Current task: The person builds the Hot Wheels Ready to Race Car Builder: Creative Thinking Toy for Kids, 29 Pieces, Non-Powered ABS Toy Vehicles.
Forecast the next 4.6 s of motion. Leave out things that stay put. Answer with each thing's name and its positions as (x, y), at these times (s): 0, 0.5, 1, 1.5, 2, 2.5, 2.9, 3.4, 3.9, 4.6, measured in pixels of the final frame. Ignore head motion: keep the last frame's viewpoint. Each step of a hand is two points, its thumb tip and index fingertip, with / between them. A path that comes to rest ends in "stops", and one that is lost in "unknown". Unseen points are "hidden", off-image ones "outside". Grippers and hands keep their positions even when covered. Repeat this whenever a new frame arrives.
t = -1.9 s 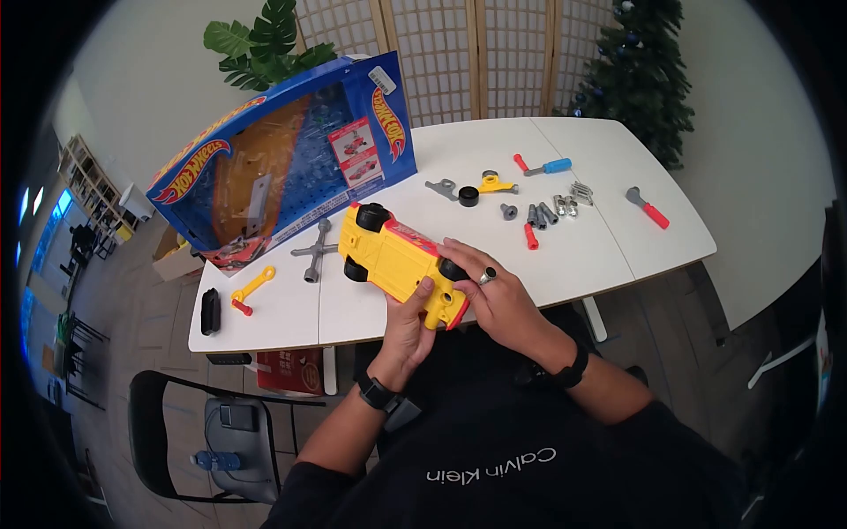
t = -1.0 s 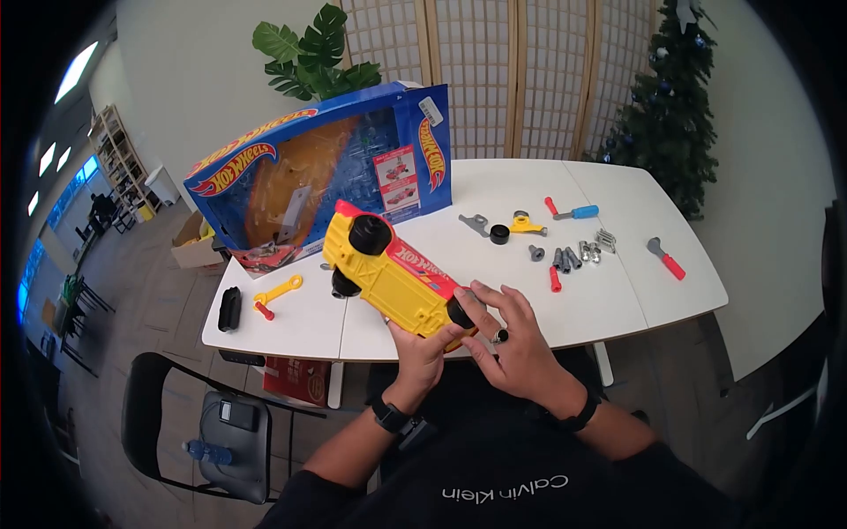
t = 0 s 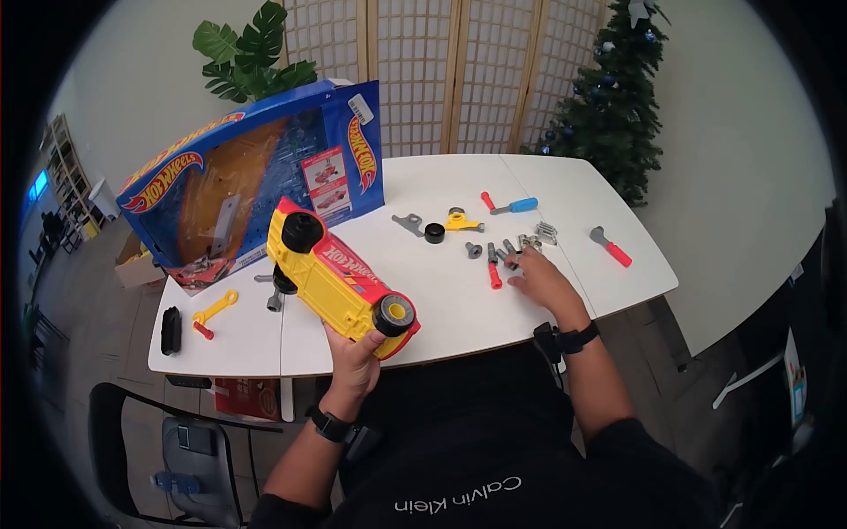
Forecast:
red and yellow toy car: (339, 279) (354, 282) (364, 284) (374, 283) (364, 283) (371, 280) (367, 277) (366, 276) (359, 275) (354, 276)
long gray bolt: (506, 258) (481, 287) (442, 321) (457, 341) (439, 329) (450, 334) (448, 335) (448, 332) (449, 338) hidden
left hand: (380, 326)/(346, 283) (402, 327)/(360, 285) (419, 339)/(372, 288) (431, 347)/(382, 294) (421, 341)/(371, 288) (427, 346)/(377, 290) (426, 348)/(375, 290) (427, 346)/(372, 289) (428, 351)/(366, 289) (425, 344)/(359, 291)
right hand: (511, 279)/(508, 264) (505, 289)/(500, 272) (447, 327)/(456, 316) (452, 320)/(451, 310) (443, 330)/(459, 331) (453, 329)/(461, 320) (445, 334)/(456, 324) (451, 333)/(459, 326) (446, 336)/(456, 333) (444, 322)/(459, 330)

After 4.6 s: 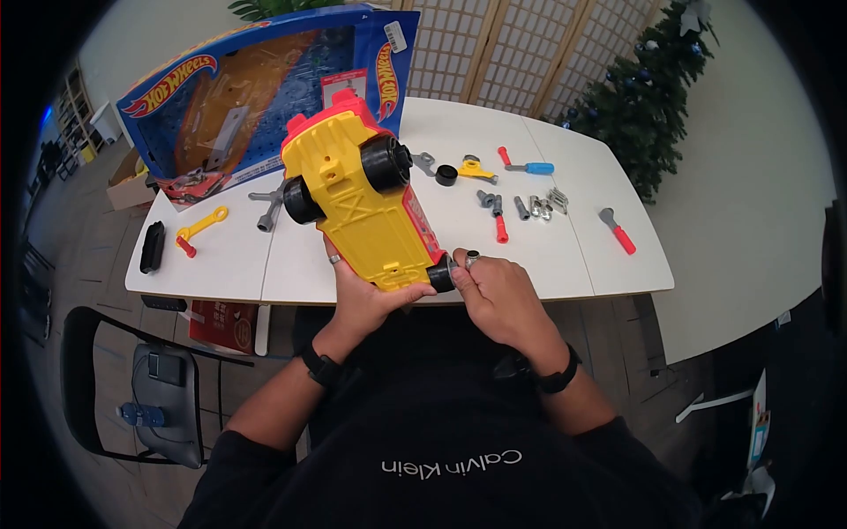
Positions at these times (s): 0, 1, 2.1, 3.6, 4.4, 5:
red and yellow toy car: (361, 198) (325, 204) (347, 218) (349, 226) (350, 219) (348, 218)
black toy wheel: (446, 175) (455, 201) (406, 282) (384, 285) (389, 271) (384, 265)
gray wheel rim ring: (471, 159) (471, 159) (471, 159) (474, 141) (382, 229) (376, 259)
left hand: (426, 284)/(363, 216) (335, 248)/(335, 198) (322, 220)/(359, 200) (314, 218)/(371, 199) (310, 213)/(362, 201) (315, 211)/(362, 203)
right hand: (451, 262)/(464, 275) (457, 213)/(462, 197) (406, 307)/(400, 265) (462, 153)/(473, 144) (413, 247)/(405, 217) (401, 276)/(371, 252)

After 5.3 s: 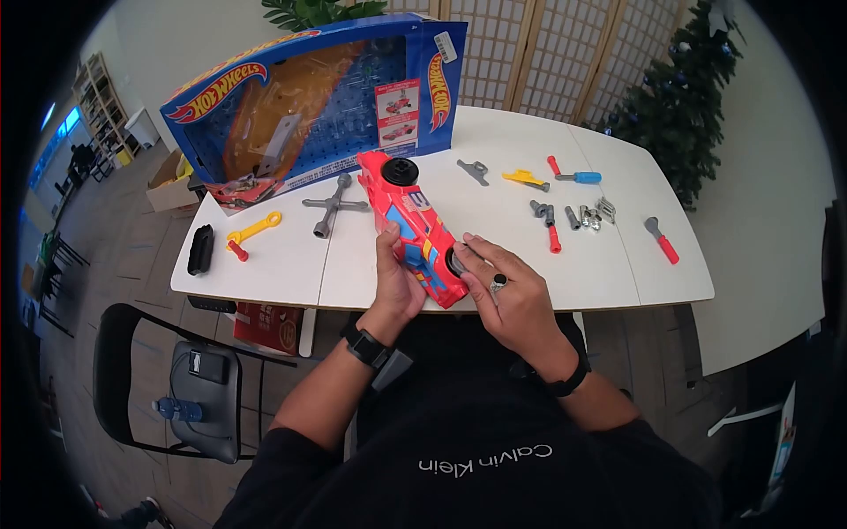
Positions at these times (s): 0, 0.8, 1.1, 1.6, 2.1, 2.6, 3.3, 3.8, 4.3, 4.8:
red and yellow toy car: (412, 227) (415, 225) (414, 224) (414, 226) (417, 227) (419, 228) (411, 221) (427, 210) (406, 205) (392, 203)
black toy wheel: (455, 261) (462, 265) (459, 261) (458, 262) (460, 264) (465, 259) (460, 252) (470, 251) (460, 253) (457, 256)
gray wheel rim ring: (459, 259) (473, 265) (476, 260) (461, 261) (463, 263) (467, 258) (466, 249) (476, 250) (462, 251) (459, 256)
long gray bolt: (548, 216) (548, 216) (548, 216) (548, 216) (557, 207) (510, 239) hidden hidden hidden (493, 281)
left hand: (388, 218)/(417, 210) (392, 223)/(411, 208) (388, 220)/(413, 210) (388, 221)/(410, 209) (390, 220)/(415, 210) (393, 219)/(417, 208) (409, 231)/(427, 209) (456, 250)/(438, 221) (442, 255)/(418, 209) (439, 267)/(398, 207)
right hand: (467, 278)/(457, 243) (459, 266)/(466, 253) (469, 264)/(483, 235) (546, 222)/(560, 215) (559, 215)/(567, 211) (539, 236)/(532, 218) (478, 242)/(475, 263) (486, 237)/(484, 246) (462, 261)/(451, 226) (450, 280)/(461, 241)

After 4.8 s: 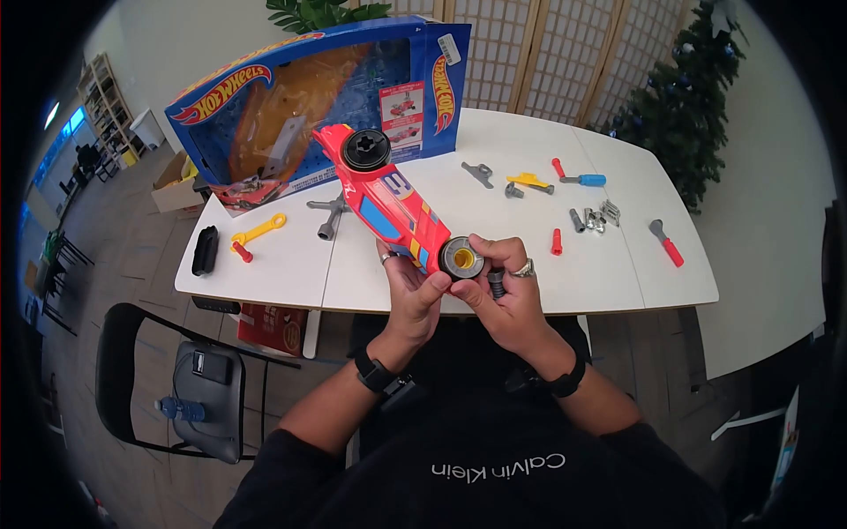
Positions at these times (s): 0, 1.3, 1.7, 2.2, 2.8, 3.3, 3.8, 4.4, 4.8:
red and yellow toy car: (396, 205) (388, 212) (384, 222) (387, 214) (387, 213) (395, 215) stops
black toy wheel: (461, 258) (457, 269) (468, 278) (453, 257) (461, 258) (462, 263) (465, 265) (470, 266) (473, 270)
gray wheel rim ring: (462, 258) (454, 269) (467, 277) (454, 256) (464, 257) (465, 262) (468, 264) (471, 265) (474, 270)
long gray bolt: (496, 283) (465, 281) (478, 285) (477, 246) (444, 243) (487, 257) (505, 259) (508, 258) (514, 262)
left hand: (441, 269)/(402, 209) (423, 248)/(420, 215) (436, 263)/(416, 221) (422, 237)/(428, 220) (442, 244)/(410, 230) (447, 248)/(417, 229) (449, 249)/(426, 225) (451, 252)/(417, 218) (454, 257)/(423, 220)
right hand: (453, 283)/(464, 243) (451, 290)/(456, 252) (452, 282)/(481, 265) (518, 258)/(517, 228) (483, 267)/(467, 255) (478, 268)/(493, 263) (492, 265)/(505, 266) (486, 282)/(509, 275) (490, 281)/(509, 275)

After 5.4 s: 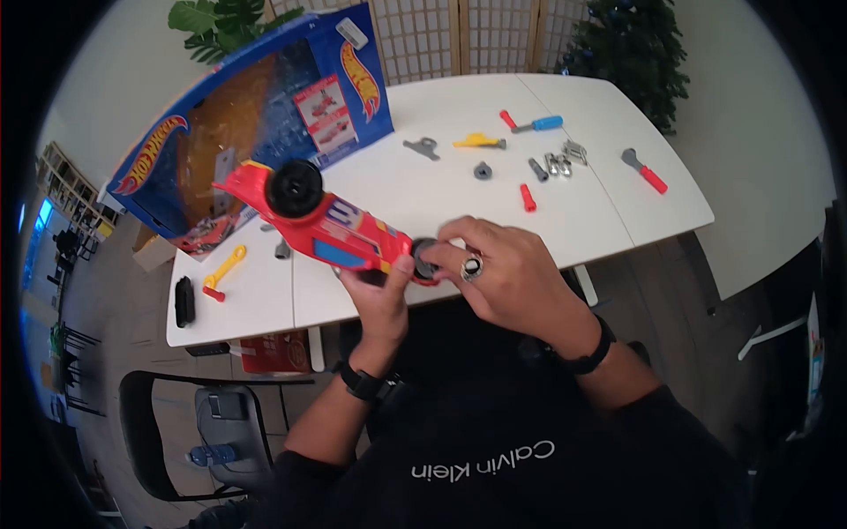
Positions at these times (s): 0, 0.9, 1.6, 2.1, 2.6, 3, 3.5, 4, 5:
red and yellow toy car: (331, 225) (309, 265) (319, 253) (329, 216) (358, 214) (347, 214) (377, 216) (379, 216) (364, 211)
black toy wheel: (423, 258) (421, 259) (429, 270) (364, 299) (391, 305) (397, 287) (395, 285) (399, 287) (371, 266)
gray wheel rim ring: (426, 258) (424, 258) (435, 272) (357, 309) (383, 315) (392, 298) (387, 294) (389, 295) hidden
long gray bolt: (434, 259) (445, 264) (441, 271) (355, 314) (380, 319) (388, 302) (383, 296) (385, 297) (360, 276)
yellow bumper piece: (475, 142) (475, 142) (475, 142) (466, 140) (457, 108) (456, 239) (438, 272) (431, 272) (407, 250)
short wide gray screw: (483, 171) (483, 171) (483, 171) (483, 171) (483, 171) (483, 171) (483, 171) (483, 171) (467, 160)
left hand: (403, 254)/(353, 220) (408, 271)/(338, 234) (417, 270)/(339, 224) (332, 283)/(362, 187) (350, 251)/(394, 208) (367, 240)/(384, 204) (336, 234)/(400, 204) (380, 248)/(409, 217) (356, 238)/(396, 202)
right hand: (446, 270)/(437, 254) (436, 273)/(451, 260) (449, 256)/(461, 259) (477, 144)/(467, 131) (471, 106)/(456, 103) (457, 224)/(460, 203) (454, 282)/(432, 278) (445, 300)/(422, 277) (472, 180)/(469, 173)

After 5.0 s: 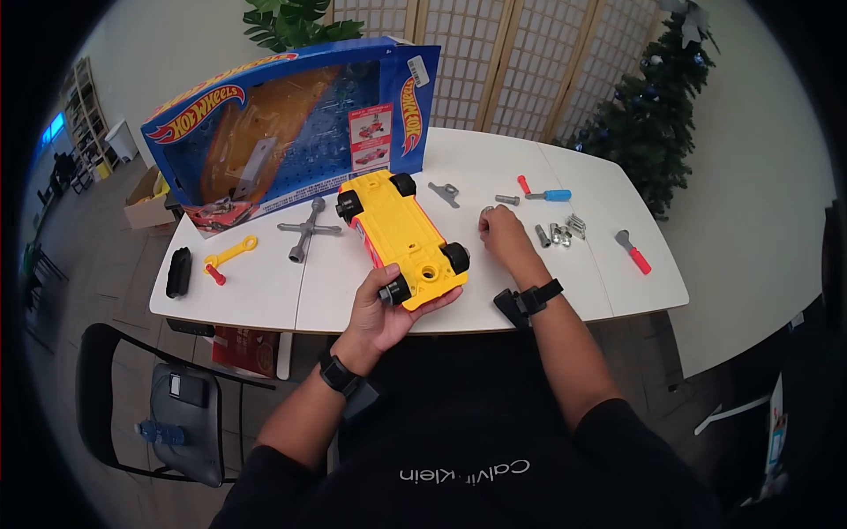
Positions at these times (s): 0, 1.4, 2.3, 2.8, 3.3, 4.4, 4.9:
red and yellow toy car: (401, 238) (397, 241) (400, 235) (383, 235) (369, 222) (428, 233) (449, 273)
black toy wheel: (396, 288) (407, 290) (417, 302) (417, 306) (416, 299) hidden hidden
yellow bumper piece: (431, 282) (433, 290) (438, 303) (440, 302) hidden hidden hidden
short wide gray screw: (486, 214) (432, 275) (443, 281) hidden hidden hidden hidden
left hand: (395, 261)/(426, 237) (406, 262)/(430, 239) (418, 277)/(424, 243) (423, 284)/(410, 241) (437, 294)/(401, 243) (410, 291)/(395, 215) (416, 313)/(422, 238)
right hand: (485, 234)/(483, 226) (443, 277)/(455, 261) (449, 283)/(441, 266) (442, 281)/(440, 269) (440, 278)/(441, 270) (556, 245)/(560, 232) (565, 263)/(564, 232)

